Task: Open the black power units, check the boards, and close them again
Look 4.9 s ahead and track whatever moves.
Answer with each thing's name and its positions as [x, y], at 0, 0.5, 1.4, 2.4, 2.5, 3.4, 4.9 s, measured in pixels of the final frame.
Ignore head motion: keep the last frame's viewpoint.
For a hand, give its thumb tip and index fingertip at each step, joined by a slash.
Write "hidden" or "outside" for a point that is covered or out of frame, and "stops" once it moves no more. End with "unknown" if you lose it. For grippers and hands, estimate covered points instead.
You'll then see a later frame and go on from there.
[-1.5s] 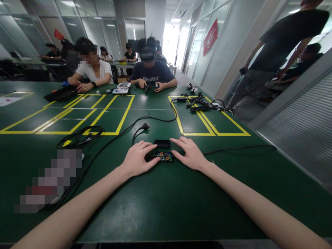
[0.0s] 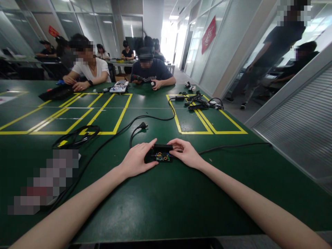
black power unit top cover: [163, 148] [164, 150] [164, 149] [163, 154] [163, 154] [164, 158] [163, 160]
left hand: [156, 162]/[159, 139] [156, 162]/[160, 144] [155, 162]/[159, 144] [157, 160]/[157, 155] [156, 161]/[157, 155] [162, 164]/[161, 155] [163, 161]/[160, 162]
right hand: [169, 153]/[166, 146] [170, 154]/[166, 150] [167, 153]/[167, 150] [169, 163]/[167, 154] [169, 162]/[165, 153] [165, 165]/[163, 157] [168, 165]/[157, 156]

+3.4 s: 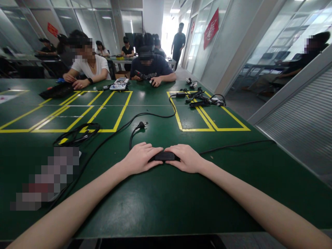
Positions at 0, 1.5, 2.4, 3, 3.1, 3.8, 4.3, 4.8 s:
black corded power unit with circuit board: [164, 157] [164, 159] [165, 160] [166, 160] [166, 159] [169, 162] [231, 112] [223, 125]
black power unit top cover: [164, 155] [164, 157] [165, 157] [166, 158] [166, 157] [169, 160] [231, 111] [223, 124]
left hand: [162, 161]/[161, 152] [163, 159]/[160, 159] [164, 167]/[166, 150] [164, 162]/[165, 153] [165, 163]/[164, 152] [169, 167]/[170, 154] [162, 162]/[165, 158] [161, 162]/[163, 161]
right hand: [165, 162]/[163, 154] [168, 163]/[158, 153] [168, 150]/[168, 153] [168, 164]/[163, 157] [169, 161]/[163, 155] [174, 163]/[177, 157] [230, 112]/[239, 117] [218, 127]/[224, 127]

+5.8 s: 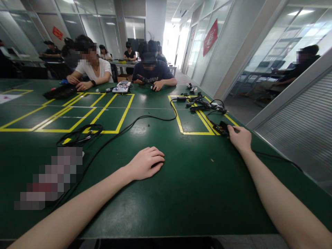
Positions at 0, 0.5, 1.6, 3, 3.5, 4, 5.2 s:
black corded power unit with circuit board: [222, 129] [222, 130] [219, 131] [167, 161] [165, 157] [165, 155] [164, 152]
black power unit top cover: [223, 127] [224, 127] [221, 129] [164, 148] [165, 144] stops
left hand: [163, 163]/[165, 163] [163, 164]/[165, 163] [163, 164]/[165, 163] [162, 160]/[163, 160] [159, 156]/[160, 155] [159, 153]/[160, 152] [157, 151]/[158, 150]

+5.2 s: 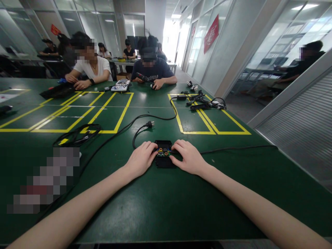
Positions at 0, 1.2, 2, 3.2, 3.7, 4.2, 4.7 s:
black corded power unit with circuit board: [163, 152] [164, 152] [165, 159] stops
left hand: [156, 151]/[157, 150] [153, 152]/[154, 153] [154, 159]/[155, 159] [153, 158]/[153, 161] [155, 153]/[157, 140] [160, 166]/[161, 146] [157, 164]/[159, 135]
right hand: [171, 156]/[172, 154] [175, 151]/[176, 153] [176, 157]/[174, 157] [173, 161]/[174, 158] [175, 147]/[171, 144] [170, 151]/[172, 148] [171, 152]/[168, 144]

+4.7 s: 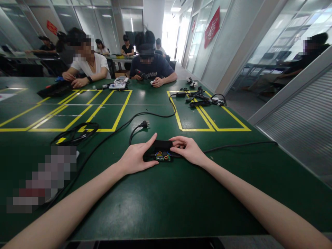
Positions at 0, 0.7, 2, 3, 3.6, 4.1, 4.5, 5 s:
black power unit top cover: [162, 146] [163, 146] [163, 153] [165, 158] stops
left hand: [156, 162]/[157, 133] [155, 163]/[158, 141] [157, 161]/[157, 155] [162, 164]/[160, 157] [165, 169]/[160, 157] [165, 170]/[155, 162] [165, 166]/[153, 164] [165, 165]/[155, 163]
right hand: [170, 150]/[167, 142] [171, 145]/[168, 143] [171, 162]/[170, 153] [164, 165]/[163, 155] [169, 163]/[162, 156] [167, 170]/[161, 155] [166, 166]/[164, 158] [167, 164]/[164, 158]

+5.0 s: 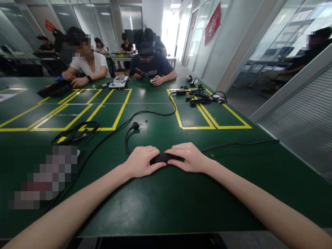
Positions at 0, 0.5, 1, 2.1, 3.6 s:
black corded power unit with circuit board: [164, 159] [168, 158] [166, 158] [162, 158] [232, 111]
black power unit top cover: [164, 157] [168, 156] [166, 155] [162, 156] [232, 109]
left hand: [165, 163]/[155, 161] [160, 160]/[167, 149] [159, 160]/[164, 149] [165, 156]/[154, 164] [159, 162]/[162, 160]
right hand: [167, 162]/[164, 156] [168, 149]/[168, 153] [165, 164]/[165, 151] [170, 161]/[163, 157] [227, 112]/[231, 103]

